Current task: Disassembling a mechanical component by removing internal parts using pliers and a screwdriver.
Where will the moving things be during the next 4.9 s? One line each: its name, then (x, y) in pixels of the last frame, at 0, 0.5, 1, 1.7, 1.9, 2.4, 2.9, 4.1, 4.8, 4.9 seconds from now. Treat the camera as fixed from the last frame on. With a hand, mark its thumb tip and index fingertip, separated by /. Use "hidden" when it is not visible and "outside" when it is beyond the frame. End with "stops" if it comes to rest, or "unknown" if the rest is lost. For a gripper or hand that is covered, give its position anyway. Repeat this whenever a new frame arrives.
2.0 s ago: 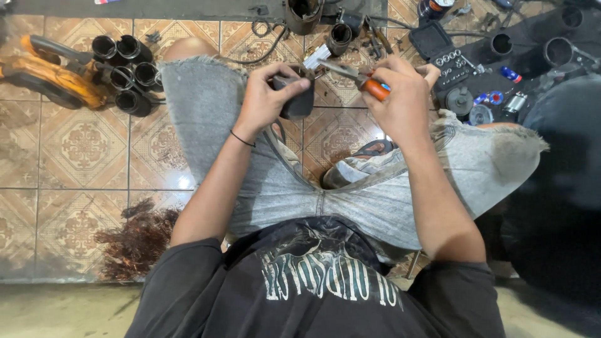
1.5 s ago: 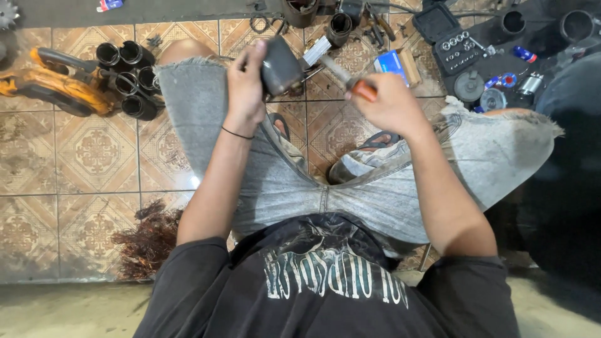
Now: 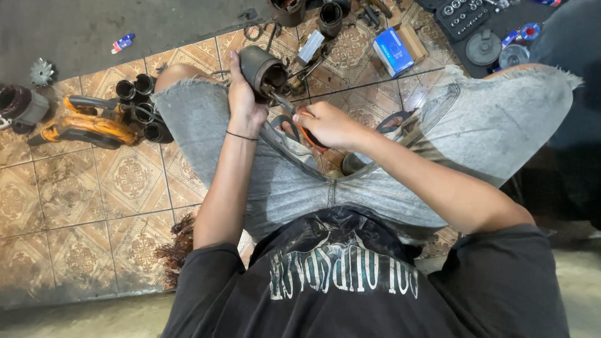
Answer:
dark cylindrical motor housing: (262, 72) (270, 74) (287, 90) (315, 96) (311, 105) (285, 93) (278, 86) (284, 83) (291, 86) (291, 86)
orange-handled needle-nose pliers: (299, 116) (343, 102) (345, 76) outside outside (480, 7) (394, 87) (358, 73) (334, 71) (332, 72)
left hand: (230, 54)/(256, 57) (241, 55)/(260, 59) (301, 82)/(271, 67) (325, 123)/(317, 72) (326, 129)/(320, 81) (295, 84)/(280, 57) (294, 77)/(268, 52) (308, 82)/(279, 51) (316, 92)/(283, 53) (316, 90)/(281, 53)
right hand: (296, 118)/(301, 136) (354, 112)/(349, 113) (354, 89)/(358, 90) (398, 9)/(399, 0) (411, 9)/(410, 12) (481, 15)/(471, 27) (396, 95)/(401, 108) (368, 84)/(370, 79) (345, 85)/(345, 77) (342, 84)/(344, 76)

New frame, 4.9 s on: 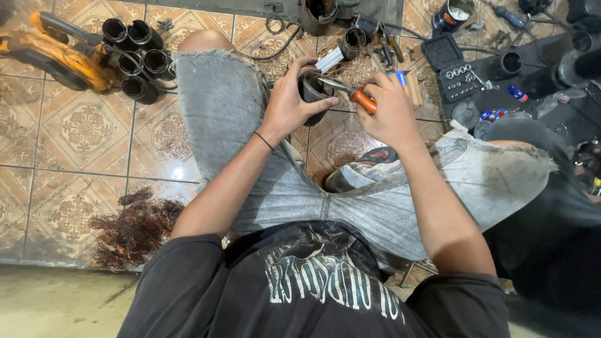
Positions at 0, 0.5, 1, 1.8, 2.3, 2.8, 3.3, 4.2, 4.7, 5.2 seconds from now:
dark cylindrical motor housing: (315, 94) (316, 94) (314, 91) (301, 80) (287, 60) (293, 71) (284, 66) (299, 80) (313, 90) (320, 94)
orange-handled needle-nose pliers: (353, 94) (352, 95) (359, 105) (376, 101) (313, 105) (309, 102) (312, 113) (375, 111) (366, 97) (367, 101)
left hand: (337, 106)/(315, 60) (339, 104)/(315, 59) (333, 112)/(328, 78) (301, 60)/(301, 59) (260, 35)/(279, 44) (276, 43)/(291, 58) (260, 41)/(282, 55) (295, 57)/(295, 56) (330, 102)/(313, 60) (333, 117)/(321, 68)
right hand: (359, 108)/(363, 101) (359, 108)/(361, 96) (360, 120)/(366, 108) (379, 117)/(375, 114) (322, 102)/(312, 110) (316, 92)/(308, 104) (315, 113)/(313, 134) (384, 122)/(374, 126) (373, 108)/(372, 111) (375, 113)/(379, 119)

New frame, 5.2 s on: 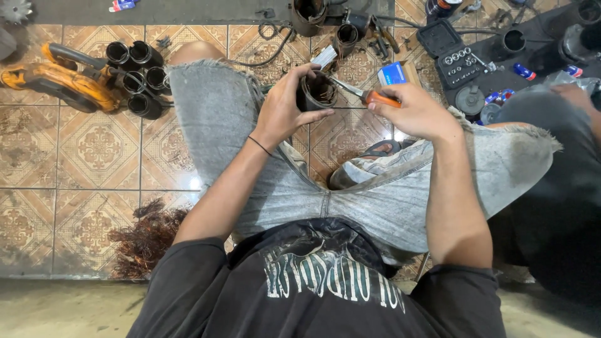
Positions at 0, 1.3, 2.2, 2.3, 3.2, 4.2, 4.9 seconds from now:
dark cylindrical motor housing: (316, 93) (308, 101) (311, 107) (310, 105) (302, 96) (302, 106) (278, 57)
orange-handled needle-nose pliers: (366, 96) (379, 91) (429, 51) (438, 48) (382, 87) (349, 103) (349, 108)
left hand: (332, 114)/(315, 67) (320, 107)/(315, 66) (321, 121)/(320, 75) (318, 118)/(320, 70) (318, 94)/(309, 63) (324, 110)/(320, 85) (248, 38)/(267, 39)
right hand: (375, 106)/(380, 112) (383, 105)/(378, 95) (425, 68)/(425, 62) (434, 63)/(433, 60) (388, 106)/(391, 100) (355, 118)/(363, 110) (355, 117)/(351, 122)

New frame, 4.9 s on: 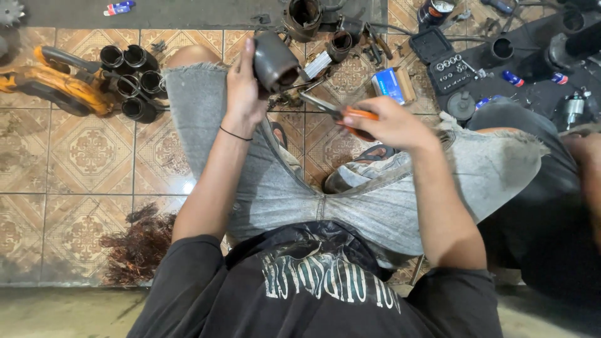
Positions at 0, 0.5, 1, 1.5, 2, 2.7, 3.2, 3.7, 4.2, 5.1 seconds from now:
dark cylindrical motor housing: (274, 63) (271, 61) (274, 65) (270, 63) (293, 90) (306, 105) (314, 114) (302, 109) (295, 97) (297, 95)
orange-handled needle-nose pliers: (343, 113) (298, 100) (303, 100) (307, 122) (364, 109) (344, 96) (461, 43) (427, 76) (435, 82) (356, 100)
left hand: (246, 44)/(264, 46) (242, 39)/(263, 44) (250, 41)/(263, 46) (243, 41)/(259, 45) (302, 79)/(289, 61) (323, 101)/(306, 67) (325, 130)/(327, 86) (314, 111)/(310, 77) (312, 97)/(294, 62) (316, 98)/(295, 62)
right hand: (348, 121)/(345, 126) (309, 92)/(299, 100) (307, 91)/(300, 107) (312, 121)/(314, 141) (373, 111)/(370, 125) (350, 110)/(356, 110) (463, 53)/(458, 49) (427, 72)/(426, 96) (449, 86)/(432, 85) (363, 111)/(372, 121)

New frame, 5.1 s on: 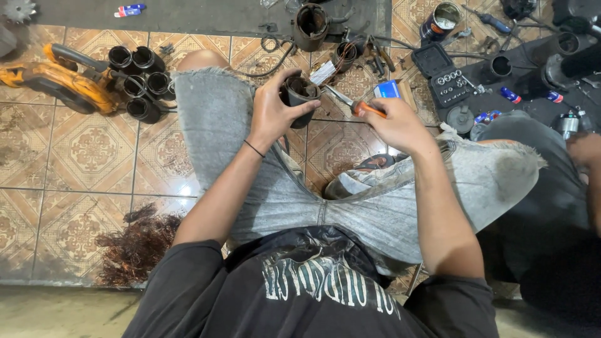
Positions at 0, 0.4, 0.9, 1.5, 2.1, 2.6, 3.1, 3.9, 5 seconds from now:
dark cylindrical motor housing: (300, 100) (308, 107) (303, 111) (309, 118) (304, 109) (294, 92) (284, 81) (285, 86) (302, 108)
orange-handled needle-nose pliers: (358, 107) (368, 93) (389, 110) (359, 105) (349, 117) (369, 118) (308, 115) (307, 114) (357, 109)
left hand: (319, 104)/(300, 69) (325, 117)/(314, 78) (319, 109)/(311, 83) (315, 116)/(314, 68) (321, 128)/(319, 96) (293, 80)/(292, 68) (260, 59)/(277, 73) (265, 63)/(279, 75) (311, 108)/(308, 91)
right hand: (364, 118)/(373, 128) (370, 101)/(371, 109) (394, 117)/(397, 127) (365, 121)/(372, 115) (358, 134)/(365, 128) (377, 125)/(373, 128) (318, 106)/(313, 115) (309, 107)/(307, 127) (369, 117)/(366, 118)

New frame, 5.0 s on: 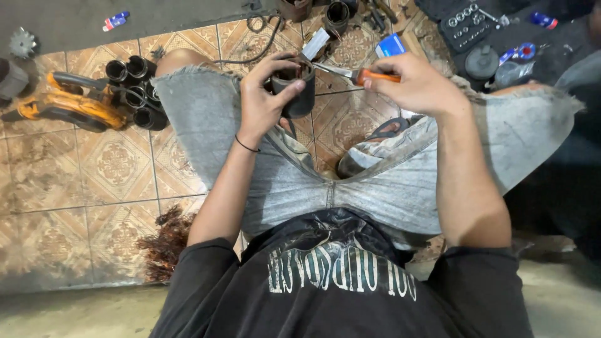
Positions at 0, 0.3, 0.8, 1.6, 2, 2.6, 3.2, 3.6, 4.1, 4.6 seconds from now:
dark cylindrical motor housing: (294, 88) (299, 91) (299, 89) (304, 102) (308, 105) (303, 97) (307, 101) (311, 101) (299, 100) (297, 93)
orange-handled needle-nose pliers: (357, 76) (354, 82) (365, 86) (358, 78) (403, 29) (364, 76) (344, 90) (375, 55) (416, 53) (336, 85)
left hand: (304, 86)/(298, 67) (318, 106)/(298, 57) (322, 115)/(292, 53) (316, 122)/(302, 53) (322, 110)/(320, 76) (323, 107)/(304, 59) (325, 115)/(315, 67) (324, 123)/(318, 74) (311, 120)/(312, 72) (314, 106)/(302, 60)
right hand: (372, 84)/(369, 85) (365, 92)/(359, 92) (375, 93)/(376, 91) (368, 93)/(363, 91) (409, 42)/(402, 36) (372, 80)/(371, 89) (354, 104)/(365, 104) (380, 70)/(394, 73) (427, 51)/(428, 71) (343, 95)/(358, 103)

